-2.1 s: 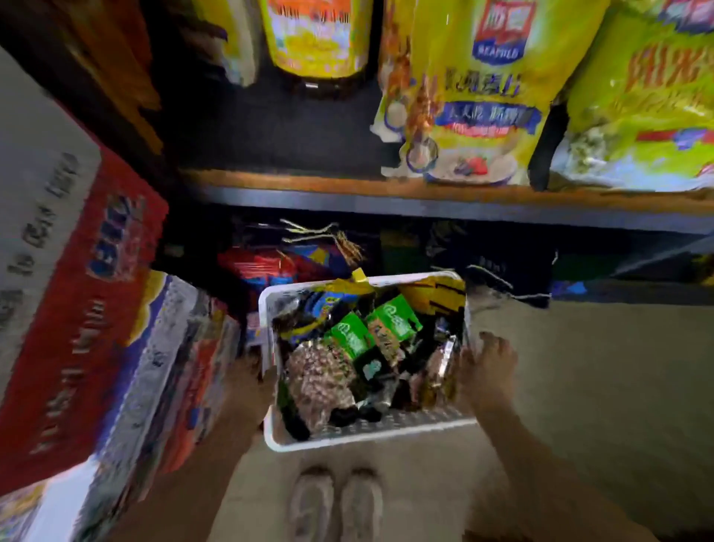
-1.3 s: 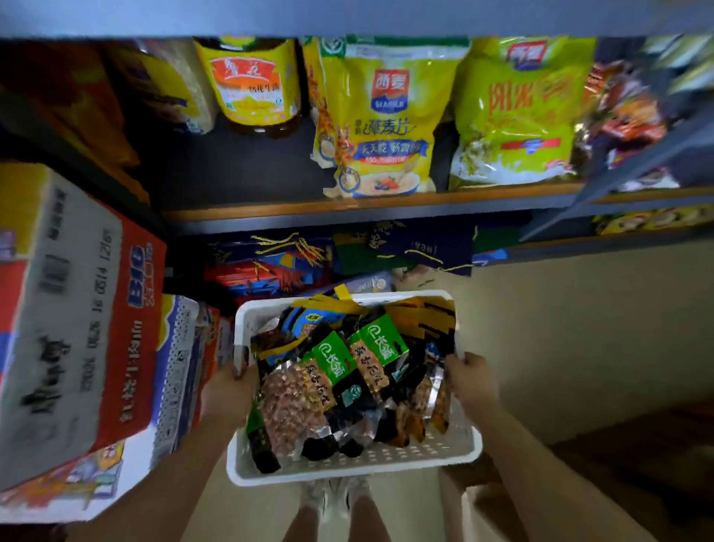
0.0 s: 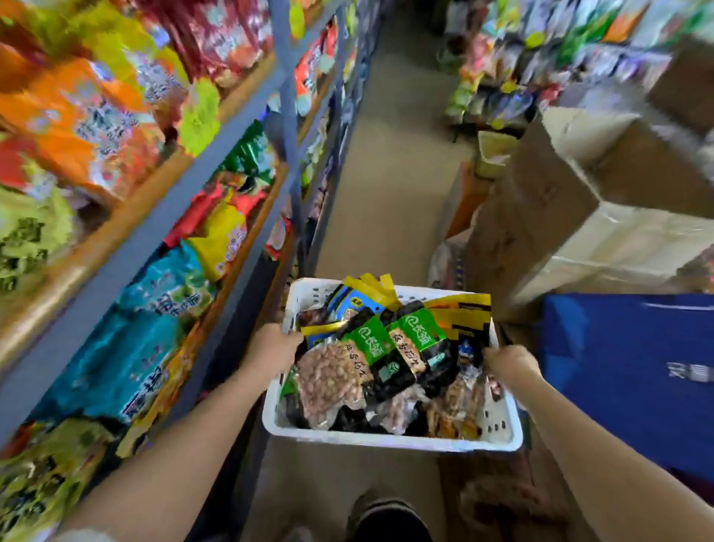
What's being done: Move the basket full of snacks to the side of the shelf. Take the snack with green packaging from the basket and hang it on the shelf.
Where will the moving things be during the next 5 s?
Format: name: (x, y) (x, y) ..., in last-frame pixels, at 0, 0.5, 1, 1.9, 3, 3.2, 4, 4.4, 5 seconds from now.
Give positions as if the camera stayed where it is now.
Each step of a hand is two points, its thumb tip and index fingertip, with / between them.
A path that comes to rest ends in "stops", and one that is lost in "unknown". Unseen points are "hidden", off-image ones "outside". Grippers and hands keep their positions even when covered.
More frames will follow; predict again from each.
white plastic basket: (393, 364) (410, 200) (406, 118) (461, 58) (585, 51) (598, 64) (576, 159) (581, 156) (582, 150)
green peanut packet: (346, 371) (346, 371) (346, 371) (346, 371) (346, 371) (346, 371) (346, 371) (346, 371) (568, 164)
green peanut packet: (411, 352) (411, 352) (411, 352) (411, 352) (411, 352) (411, 352) (411, 352) (411, 352) (579, 172)
left hand: (299, 334)/(294, 350) (348, 187)/(347, 185) (365, 113)/(361, 111) (433, 56)/(431, 56) (568, 55)/(564, 53) (580, 69)/(578, 65) (562, 157)/(560, 157) (567, 155)/(568, 152) (566, 164)/(574, 165)
right hand: (486, 350)/(493, 367) (468, 206)/(469, 214) (448, 129)/(448, 132) (489, 75)/(487, 78) (603, 78)/(596, 74) (614, 89)/(607, 87) (585, 179)/(581, 180) (594, 176)/(590, 180) (586, 169)/(590, 173)

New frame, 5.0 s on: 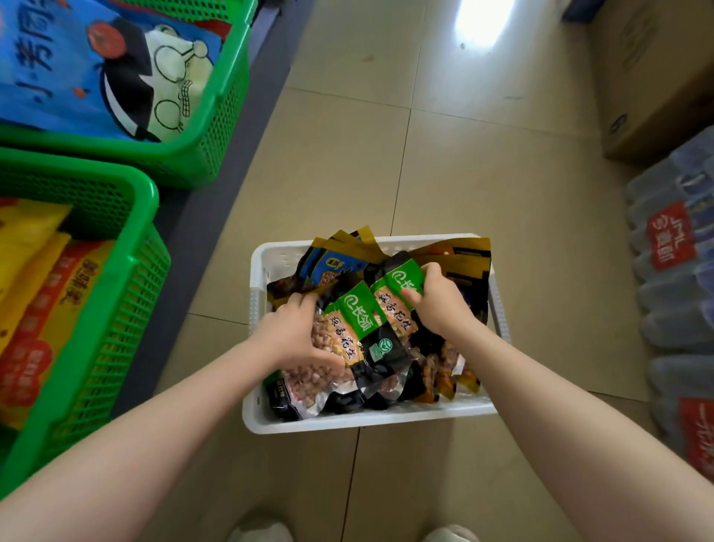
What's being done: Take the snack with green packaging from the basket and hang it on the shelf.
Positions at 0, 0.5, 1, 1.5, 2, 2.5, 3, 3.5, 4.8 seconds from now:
green peanut packet: (335, 341) (345, 367) (131, 408) hidden hidden hidden hidden hidden hidden
green peanut packet: (399, 313) (408, 307) (373, 22) hidden hidden hidden hidden hidden hidden
left hand: (348, 365)/(320, 294) (336, 324)/(334, 295) unknown
right hand: (402, 286)/(418, 270) (403, 247)/(406, 240) unknown

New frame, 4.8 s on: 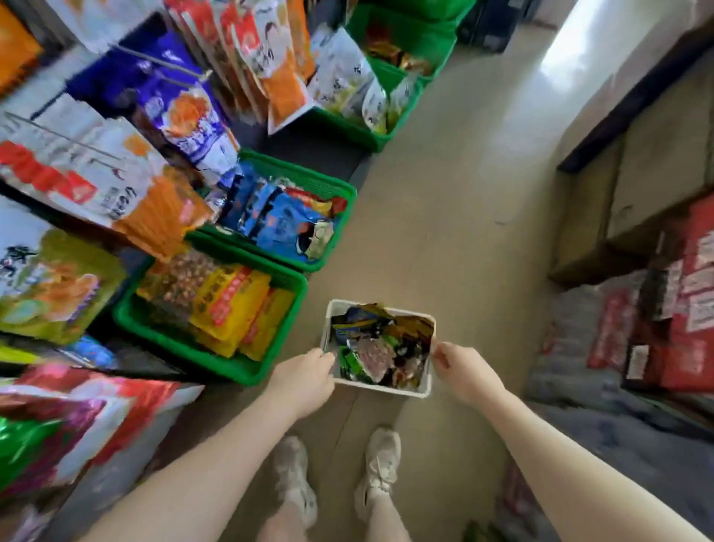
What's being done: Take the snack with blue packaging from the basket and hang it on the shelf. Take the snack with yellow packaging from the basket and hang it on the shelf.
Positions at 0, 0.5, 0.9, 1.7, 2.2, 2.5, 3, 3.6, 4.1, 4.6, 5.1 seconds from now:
blue peanut packet: hidden (356, 326) (354, 330) (345, 330) (199, 356) hidden hidden hidden hidden hidden hidden
blue peanut packet: (357, 322) (357, 322) (363, 315) (369, 308) (270, 255) hidden hidden hidden hidden hidden hidden
left hand: (332, 366)/(327, 364) (344, 330)/(344, 324) (334, 340)/(339, 332) (319, 358)/(324, 353) (128, 366)/(127, 389) unknown
right hand: (437, 357)/(438, 366) (394, 325)/(390, 319) (372, 312)/(374, 309) (392, 326)/(383, 316) (289, 237)/(275, 227) unknown

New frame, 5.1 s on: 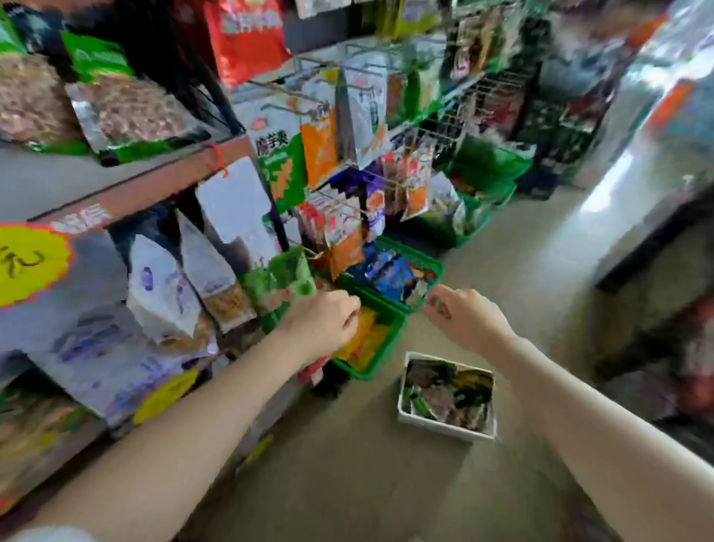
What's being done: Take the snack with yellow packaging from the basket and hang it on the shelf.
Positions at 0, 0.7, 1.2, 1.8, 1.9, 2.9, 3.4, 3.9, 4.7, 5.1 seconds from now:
blue peanut packet: hidden hidden (432, 366) (424, 366) (424, 369) (364, 314) outside outside outside outside
blue peanut packet: hidden hidden hidden (429, 382) (434, 393) (413, 301) (10, 297) outside outside outside
left hand: (358, 309)/(350, 312) (431, 349)/(429, 352) (417, 368)/(420, 364) (412, 385)/(408, 373) (407, 385)/(406, 373) (340, 330)/(341, 323) outside unknown
right hand: (423, 304)/(432, 304) (475, 361)/(478, 364) (452, 367)/(449, 369) (448, 379)/(442, 375) (454, 382)/(446, 378) (432, 270)/(424, 274) (2, 177)/(2, 182) outside outside outside

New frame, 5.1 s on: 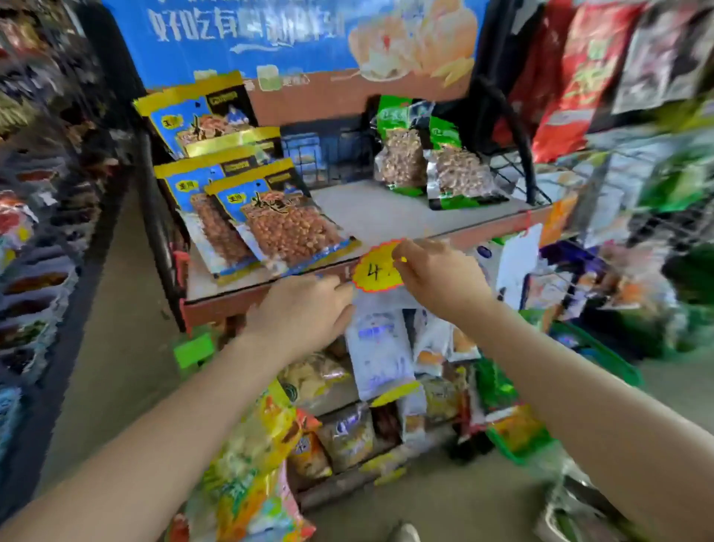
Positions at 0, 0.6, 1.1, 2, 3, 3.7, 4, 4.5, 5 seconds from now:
green peanut packet: (594, 529) (594, 529) (594, 529) (611, 541) (707, 529) (709, 325) (611, 246) (493, 137) (439, 153)
green peanut packet: (560, 520) (560, 520) (560, 520) (562, 520) (628, 483) (621, 335) (523, 255) (394, 160) (384, 173)
left hand: (349, 305)/(330, 313) (641, 459)/(624, 448) (625, 493)/(618, 495) (559, 513)/(564, 495) (619, 481)/(617, 469) (612, 339)/(573, 320) (505, 264)/(479, 232) (381, 169)/(360, 151) (386, 164)/(356, 153)
right hand: (396, 258)/(397, 250) outside outside outside/(607, 523) (700, 537)/(708, 528) (685, 336)/(668, 302) (592, 258)/(588, 221) (496, 144)/(487, 111) (437, 159)/(452, 106)

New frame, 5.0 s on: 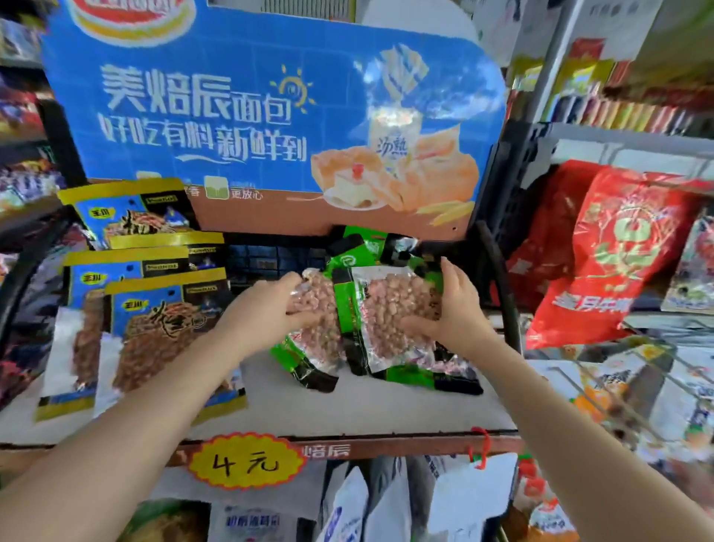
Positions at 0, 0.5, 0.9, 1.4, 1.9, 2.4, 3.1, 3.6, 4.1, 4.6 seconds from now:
green peanut packet: (396, 316) (395, 308) (415, 344) (393, 356) hidden hidden hidden hidden hidden hidden
green peanut packet: (316, 324) (327, 293) (350, 340) (324, 343) hidden hidden hidden hidden hidden hidden
left hand: (324, 312)/(299, 288) (315, 301)/(303, 296) (315, 344)/(312, 328) (391, 462)/(393, 456) outside outside outside outside outside outside
right hand: (398, 319)/(439, 258) (417, 266)/(426, 257) (391, 283)/(403, 268) (479, 441)/(489, 433) outside outside outside outside outside outside

